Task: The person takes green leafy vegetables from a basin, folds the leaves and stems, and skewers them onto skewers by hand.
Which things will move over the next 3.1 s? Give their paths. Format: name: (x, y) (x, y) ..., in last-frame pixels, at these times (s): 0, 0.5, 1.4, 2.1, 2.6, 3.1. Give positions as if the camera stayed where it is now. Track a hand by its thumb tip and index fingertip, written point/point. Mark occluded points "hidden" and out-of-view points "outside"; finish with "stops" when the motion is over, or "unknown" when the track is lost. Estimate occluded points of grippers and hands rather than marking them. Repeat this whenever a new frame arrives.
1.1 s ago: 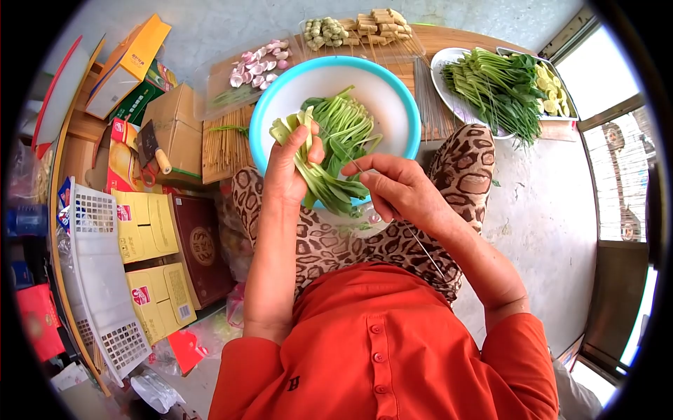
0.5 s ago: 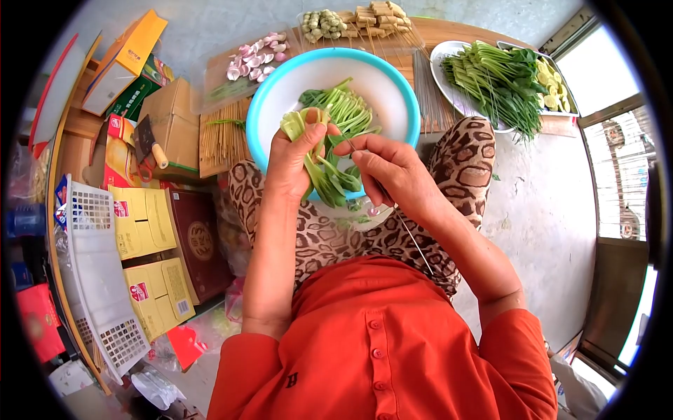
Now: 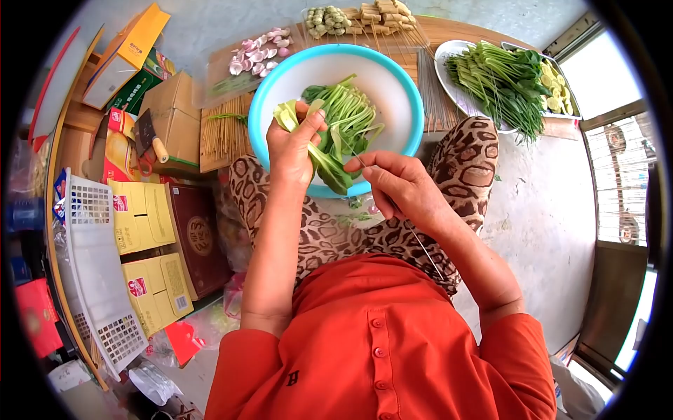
bunch of green leafy vegetables: (317, 153) (323, 157) (319, 158) (323, 157) (325, 159) (327, 162)
thin metal skewer: (400, 213) (401, 213) (402, 196) (406, 213) (404, 216) (403, 207)
left hand: (319, 114)/(306, 109) (329, 117)/(316, 113) (312, 115)/(317, 106) (325, 119)/(333, 106) (326, 119)/(335, 108) (337, 131)/(343, 111)
right hand: (370, 172)/(353, 176) (374, 164)/(354, 168) (386, 147)/(366, 148) (375, 174)/(358, 178) (373, 171)/(357, 175) (374, 155)/(358, 157)

